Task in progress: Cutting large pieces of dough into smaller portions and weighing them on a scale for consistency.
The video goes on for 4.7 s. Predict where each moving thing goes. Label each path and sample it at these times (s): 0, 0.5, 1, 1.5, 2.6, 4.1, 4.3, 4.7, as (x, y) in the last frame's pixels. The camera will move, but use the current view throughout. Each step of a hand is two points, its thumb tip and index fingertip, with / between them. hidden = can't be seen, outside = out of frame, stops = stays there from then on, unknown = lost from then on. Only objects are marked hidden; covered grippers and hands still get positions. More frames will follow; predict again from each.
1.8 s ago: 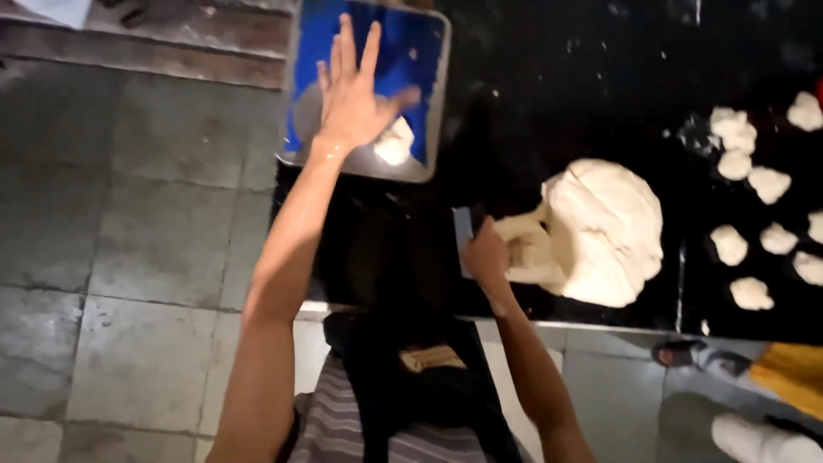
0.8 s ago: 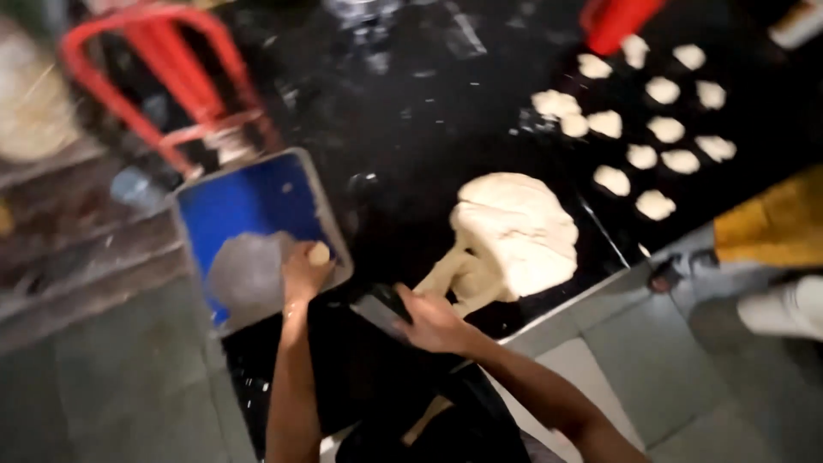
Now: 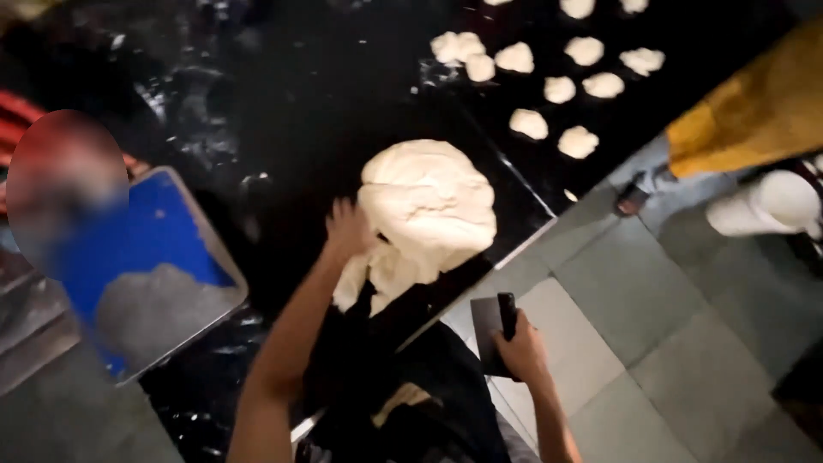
metal dough scraper with black handle: (495, 334) (354, 281) (350, 266) (172, 293) (380, 330) (360, 262) (374, 271) (384, 248)
small dough portion: (333, 95) (389, 30) outside stops
small dough portion: hidden (359, 309) (209, 273) (230, 294) (202, 272) hidden hidden hidden
small dough portion: hidden hidden hidden hidden hidden (361, 290) (227, 295) (219, 279)
left hand: (386, 242)/(365, 207) (358, 310)/(345, 299) (203, 287)/(159, 266) (241, 286)/(234, 284) (237, 269)/(215, 257) (363, 286)/(352, 283) (240, 292)/(199, 288) (192, 301)/(149, 279)
right hand: (493, 331)/(509, 316) (360, 287)/(358, 252) (346, 265)/(353, 243) (200, 302)/(185, 271) (385, 337)/(384, 312) (362, 276)/(373, 246) (371, 270)/(384, 239) (378, 249)/(389, 233)

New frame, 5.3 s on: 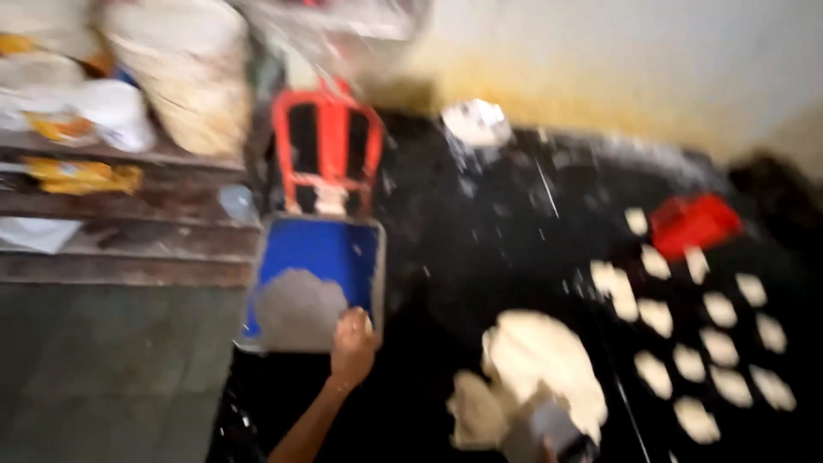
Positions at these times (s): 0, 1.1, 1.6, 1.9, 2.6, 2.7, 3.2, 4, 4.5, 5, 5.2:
metal dough scraper with black handle: (553, 433) (562, 360) (522, 349) (420, 382) (442, 379) (429, 408) (413, 409) (444, 437) (457, 455) (453, 444) (453, 436)
large mass of dough: (534, 379) (505, 398) (481, 403) (489, 383) (505, 371) (513, 369) stops
small dough portion: (364, 324) (559, 251) stops
small dough portion: hidden hidden hidden hidden (418, 426) (414, 428) (365, 317) (346, 318) (355, 324) (461, 352) (626, 338)
left hand: (371, 330)/(363, 309) (512, 331)/(502, 328) (416, 415)/(413, 409) (423, 405)/(416, 406) (403, 422)/(396, 418) (412, 420)/(404, 414) (380, 321)/(358, 297) (477, 372)/(481, 366) (370, 323)/(361, 313) (492, 357)/(487, 335) (596, 385)/(607, 348)
right hand: (544, 442)/(565, 429) (555, 358)/(553, 352) (527, 358)/(534, 349) (433, 381)/(430, 368) (438, 383)/(452, 372) (432, 405)/(449, 389) (420, 415)/(424, 396) (447, 462)/(444, 442) outside/(462, 449) (454, 461)/(454, 444) (454, 459)/(456, 445)

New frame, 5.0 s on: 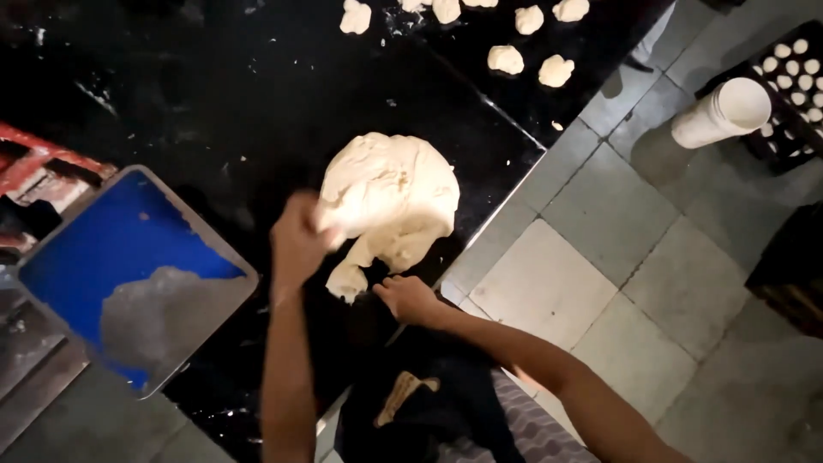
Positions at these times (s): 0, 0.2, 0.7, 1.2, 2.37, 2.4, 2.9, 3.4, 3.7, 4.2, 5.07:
metal dough scraper with black handle: (379, 293) (375, 287) (362, 268) (336, 249) (222, 291) (240, 293) (386, 264) (384, 278) (374, 291) (370, 219) (325, 245)
large mass of dough: (391, 202) (391, 202) (391, 202) (391, 202) (391, 202) (391, 202) (391, 202) (391, 202) (391, 202) (363, 180) (372, 195)
small dough portion: (327, 221) (456, 82) (458, 60) stops
small dough portion: hidden hidden (362, 270) (211, 254) (211, 254) (211, 254) (211, 254) (202, 295) (299, 211) (326, 113) outside
left hand: (339, 224)/(321, 206) (437, 181)/(426, 135) (354, 285)/(347, 278) (241, 305)/(148, 284) (242, 291)/(243, 292) (251, 290)/(251, 290) (359, 210)/(346, 196) (212, 293)/(211, 296) (302, 198)/(292, 195) (316, 202)/(299, 180) (331, 273)/(320, 275)
right hand: (389, 304)/(380, 292) (388, 303)/(382, 291) (377, 276)/(368, 245) (350, 256)/(343, 234) (246, 296)/(225, 274) (263, 296)/(240, 271) (397, 276)/(383, 251) (399, 283)/(393, 275) (379, 294)/(375, 283) (372, 226)/(373, 204) (325, 256)/(315, 220)

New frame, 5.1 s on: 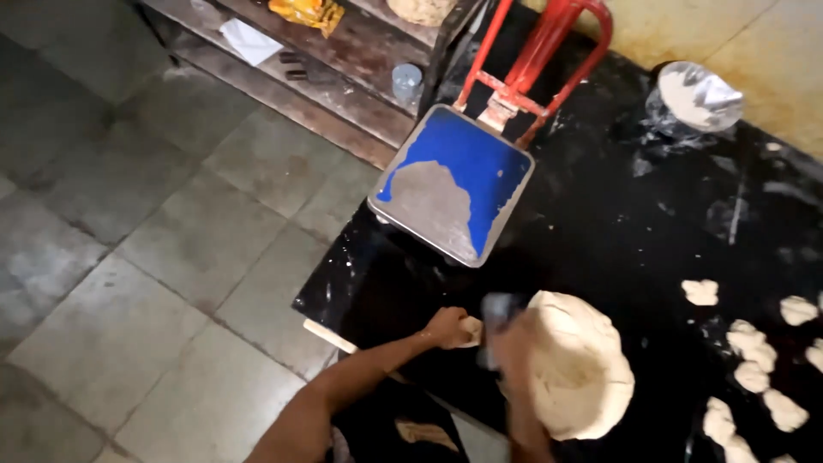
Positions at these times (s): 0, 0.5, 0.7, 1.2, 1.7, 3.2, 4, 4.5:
metal dough scraper with black handle: (502, 324) (492, 348) (504, 364) hidden hidden (557, 409) (500, 317) (522, 359)
small dough portion: (471, 331) (478, 196) (489, 182) (489, 182) (463, 190) outside stops
small dough portion: hidden hidden hidden hidden hidden (467, 321) (482, 223) (482, 205)
left hand: (476, 335)/(466, 322) (505, 268)/(501, 230) (554, 327)/(561, 315) (560, 348)/(563, 347) (482, 212)/(479, 202) (474, 326)/(483, 306) (504, 223)/(511, 176) (597, 302)/(599, 300)
right hand: (494, 327)/(521, 309) (496, 342)/(516, 337) (483, 382)/(504, 367) (471, 371)/(487, 360) (462, 400)/(473, 389) (551, 419)/(573, 415) (497, 325)/(510, 313) (506, 380)/(528, 358)

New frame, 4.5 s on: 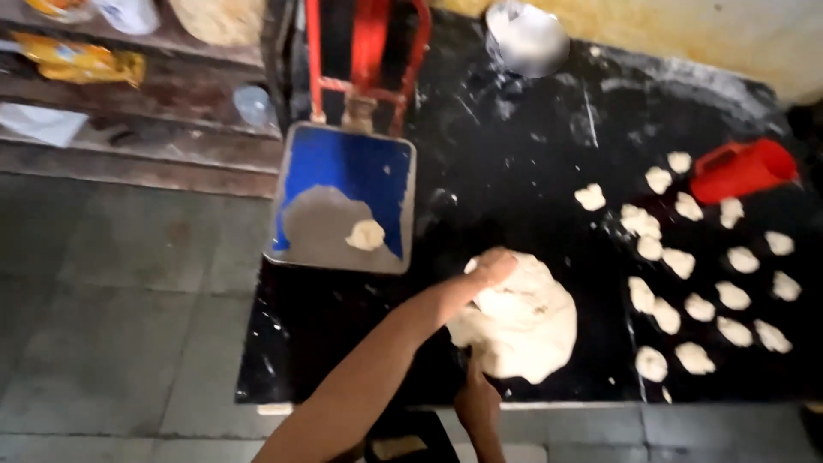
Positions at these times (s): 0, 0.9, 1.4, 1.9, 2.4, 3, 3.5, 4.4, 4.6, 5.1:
metal dough scraper with black handle: (468, 360) (452, 382) (468, 390) (465, 313) (456, 328) (445, 347) (330, 253) (443, 394) (439, 397) (509, 454)
large mass of dough: (521, 316) (521, 316) (521, 316) (521, 316) (521, 316) (521, 316) (521, 316) (521, 316) (521, 316) (506, 346)
small dough portion: (366, 235) (347, 252) (611, 287) (620, 280) stops
small dough portion: hidden hidden hidden (455, 330) (384, 229) (357, 247) (318, 266) (356, 255) (353, 264) hidden
left hand: (507, 270)/(508, 268) (357, 255)/(342, 233) (561, 315)/(563, 277) (442, 345)/(436, 337) (381, 269)/(357, 218) (344, 238)/(353, 226) (323, 270)/(325, 275) (446, 278)/(434, 262) (358, 270)/(353, 256) (491, 372)/(518, 327)
right hand: (463, 388)/(473, 356) (450, 395)/(454, 385) (471, 406)/(482, 377) (473, 327)/(491, 306) (459, 323)/(473, 310) (439, 340)/(455, 313) (323, 256)/(331, 232) (446, 405)/(454, 386) (447, 415)/(453, 390) outside/(527, 455)

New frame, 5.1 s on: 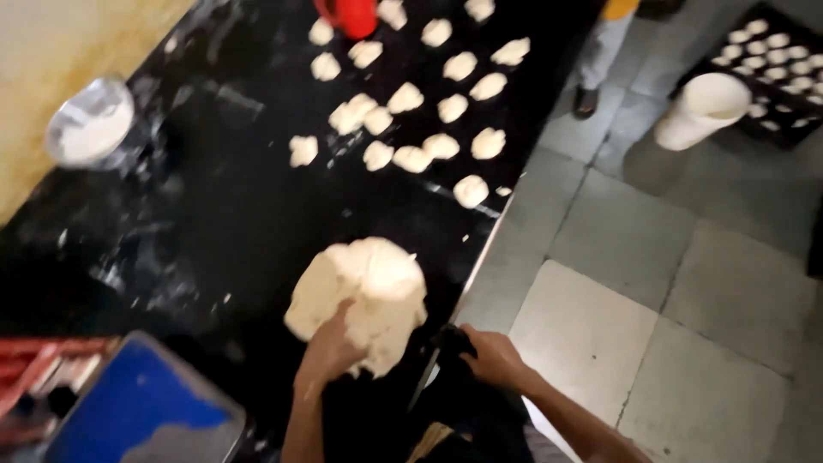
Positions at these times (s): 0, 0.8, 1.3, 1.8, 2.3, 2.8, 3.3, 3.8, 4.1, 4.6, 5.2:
metal dough scraper with black handle: (450, 347) (442, 306) (289, 307) (284, 346) (324, 359) (332, 366) (242, 393) (322, 366) (285, 392) (323, 364) (358, 378)
large mass of dough: (360, 302) (346, 285) (358, 287) (338, 292) stops
small dough portion: hidden hidden hidden (327, 374) (330, 383) (188, 421) stops
left hand: (366, 339)/(346, 285) (317, 266)/(304, 240) (295, 308)/(289, 305) (338, 373)/(314, 364) (328, 379)/(323, 382) (209, 429)/(156, 426) (343, 398)/(333, 384) (348, 342)/(347, 336) (338, 362)/(336, 361) (331, 377)/(330, 377) (323, 325)/(317, 324)
right hand: (462, 356)/(460, 330) (435, 307)/(433, 288) (298, 307)/(289, 290) (295, 345)/(282, 329) (325, 364)/(321, 344) (338, 369)/(335, 348) (247, 397)/(245, 371) (319, 372)/(319, 351) (287, 394)/(285, 368) (337, 376)/(330, 351) (370, 374)/(355, 367)

